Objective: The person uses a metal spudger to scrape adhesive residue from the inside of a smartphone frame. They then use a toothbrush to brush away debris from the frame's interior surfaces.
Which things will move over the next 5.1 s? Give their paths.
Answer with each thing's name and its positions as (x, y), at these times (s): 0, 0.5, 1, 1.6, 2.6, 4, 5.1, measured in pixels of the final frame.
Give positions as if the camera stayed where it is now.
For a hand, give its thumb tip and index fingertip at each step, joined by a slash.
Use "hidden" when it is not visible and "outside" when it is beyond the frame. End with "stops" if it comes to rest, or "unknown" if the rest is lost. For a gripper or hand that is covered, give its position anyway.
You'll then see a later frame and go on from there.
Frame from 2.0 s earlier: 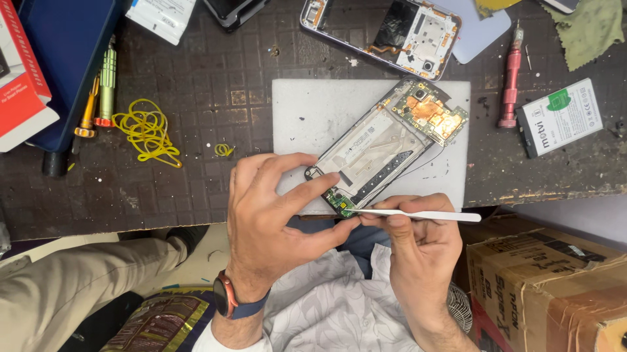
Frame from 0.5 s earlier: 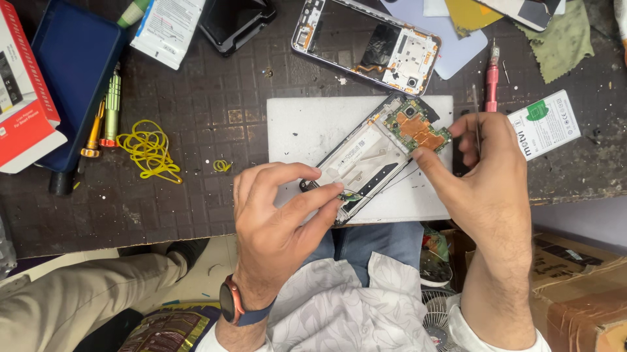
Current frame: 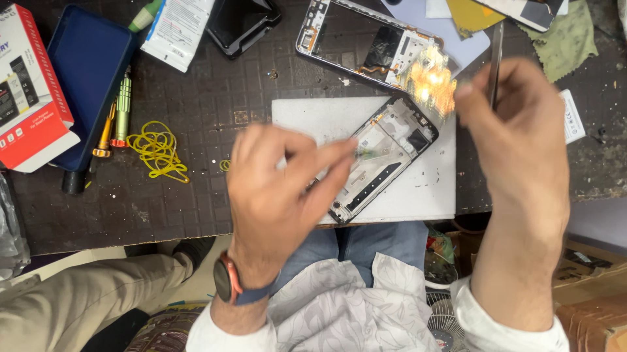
black and silver smartphone frame: (377, 161) (377, 161) (377, 161) (372, 157) (376, 190) (431, 179) (371, 165)
metal tweezers: (496, 66) (454, 28) (465, 30) (493, 105) (524, 110) (522, 95) (516, 97)
motherboard with copper shield: (431, 83) (407, 44) (411, 48) stops
small green circuit board: (364, 154) (349, 100) (335, 54) stops
left hand: (348, 159)/(348, 142) (338, 39)/(345, 20) (321, 46)/(338, 22) (380, 193)/(342, 123) (321, 214)/(411, 174) (417, 177)/(439, 157) (374, 186)/(364, 151)
right hand: (459, 86)/(470, 88) (431, 41)/(442, 38) (454, 44)/(458, 42) (491, 111)/(491, 109) (522, 117)/(522, 113) (511, 106)/(503, 111) (512, 111)/(506, 113)

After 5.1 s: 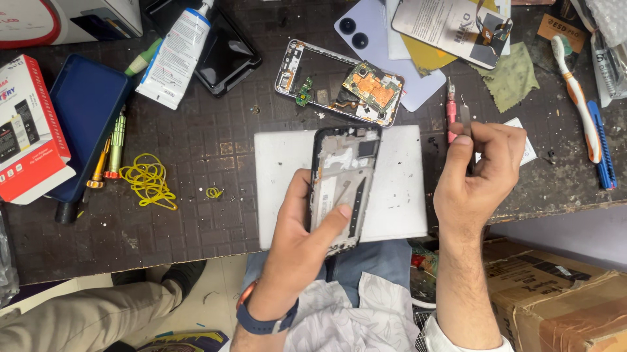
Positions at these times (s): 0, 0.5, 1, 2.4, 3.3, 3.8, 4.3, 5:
black and silver smartphone frame: (343, 188) (320, 195) (320, 198) (343, 196) stops
metal tweezers: (466, 125) (463, 128) (467, 126) (502, 173) (421, 256) (400, 262) (403, 256) (402, 223)
left hand: (347, 207)/(338, 176) (312, 213)/(338, 158) (307, 189)/(347, 171) (343, 178)/(325, 163) stops
right hand: (464, 137)/(460, 139) (462, 139)/(454, 139) (466, 138)/(458, 137) (479, 157)/(497, 160) (391, 235)/(411, 236) (379, 226)/(388, 231) (379, 224)/(384, 222) (381, 196)/(383, 195)

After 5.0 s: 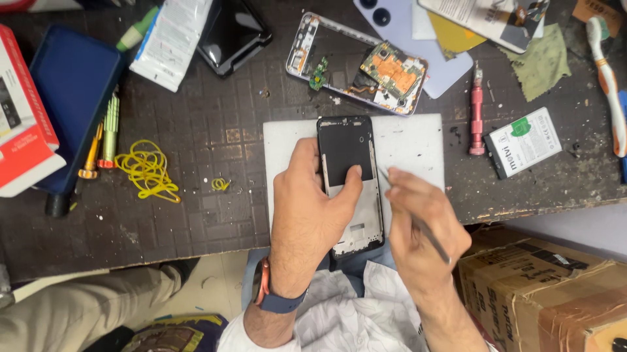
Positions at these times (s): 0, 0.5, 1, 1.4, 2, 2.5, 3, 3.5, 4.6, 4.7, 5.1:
black and silver smartphone frame: (353, 189) (344, 185) (327, 183) (327, 175) (328, 173) stops
metal tweezers: (417, 221) (456, 298) (470, 198) (469, 186) (467, 187) (462, 183) (458, 179) (448, 175) (459, 210) (459, 195) (485, 179)
left hand: (355, 168)/(332, 149) (346, 171)/(331, 141) (334, 180)/(326, 152) (333, 175)/(315, 156) (336, 173)/(317, 156) (334, 171)/(314, 153) (334, 171)/(314, 153) (334, 168)/(315, 148) stops
right hand: (394, 190)/(398, 191) (414, 262)/(439, 266) (437, 202)/(439, 194) (437, 190)/(438, 184) (431, 188)/(433, 186) (426, 187)/(423, 185) (421, 185)/(419, 186) (418, 187)/(415, 188) (416, 192)/(417, 192) (418, 188)/(417, 191) (445, 185)/(437, 184)

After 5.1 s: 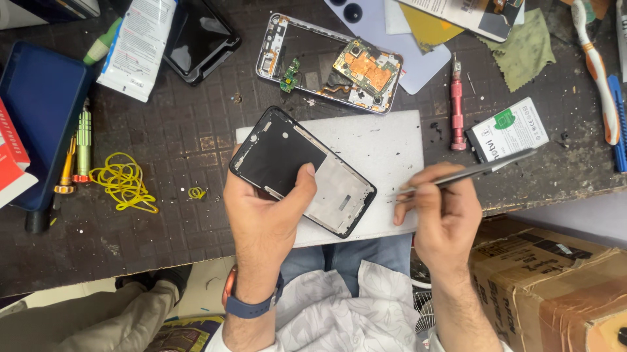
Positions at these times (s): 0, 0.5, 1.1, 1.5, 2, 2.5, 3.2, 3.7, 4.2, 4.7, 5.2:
black and silver smartphone frame: (304, 172) (310, 174) (319, 199) (349, 178) (353, 181) (347, 175) stops
metal tweezers: (462, 174) (471, 176) (475, 175) (497, 155) (496, 189) (479, 193) (477, 193) (473, 191) (442, 199) (421, 209) (409, 198)
white foam pad: (332, 178) (332, 178) (332, 178) (345, 178) (344, 184) stops
left hand: (310, 171)/(290, 151) (301, 186)/(229, 167) (311, 210)/(274, 188) (339, 188)/(303, 166) (344, 192)/(305, 176) (340, 189)/(305, 167) (340, 188)/(308, 167) (341, 188)/(309, 148) stops
right hand: (423, 182)/(416, 182) (441, 179)/(432, 173) (448, 178)/(434, 172) (477, 160)/(451, 156) (460, 187)/(450, 182) (446, 186)/(441, 181) (438, 185)/(434, 182) (425, 184)/(421, 182) (400, 195)/(397, 192) (388, 203)/(386, 199) (379, 200)/(376, 197)

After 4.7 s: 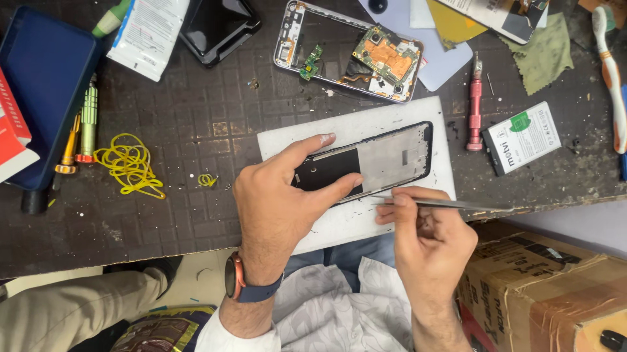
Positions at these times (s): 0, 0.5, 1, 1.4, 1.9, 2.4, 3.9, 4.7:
black and silver smartphone frame: (361, 166) (364, 163) (365, 163) (367, 162) (364, 163) (365, 162) (371, 150) (317, 134)
metal tweezers: (439, 203) (426, 192) (413, 197) (420, 198) (433, 197) (443, 196) (431, 192) (461, 187)
left hand: (358, 175)/(328, 134) (357, 175)/(327, 135) (360, 173)/(330, 137) (358, 172)/(331, 138) (357, 171)/(330, 138) (358, 174)/(331, 139) (331, 172)/(308, 146) (344, 165)/(330, 139)
right hand: (404, 196)/(402, 191) (394, 192)/(390, 189) (381, 197)/(378, 192) (386, 198)/(383, 190) (397, 195)/(393, 190) (402, 192)/(395, 188) (418, 195)/(398, 203) (436, 183)/(424, 178)

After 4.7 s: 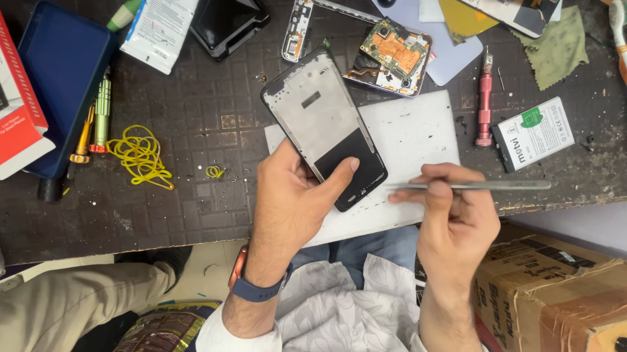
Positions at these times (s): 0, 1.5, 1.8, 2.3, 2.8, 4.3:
metal tweezers: (466, 186) (438, 206) (430, 205) (437, 203) (445, 195) (409, 204)
right hand: (442, 181)/(430, 176) (407, 197)/(406, 196) (396, 199)/(395, 196) (405, 196)/(401, 194) (414, 187)/(408, 187) (376, 199)/(372, 197)

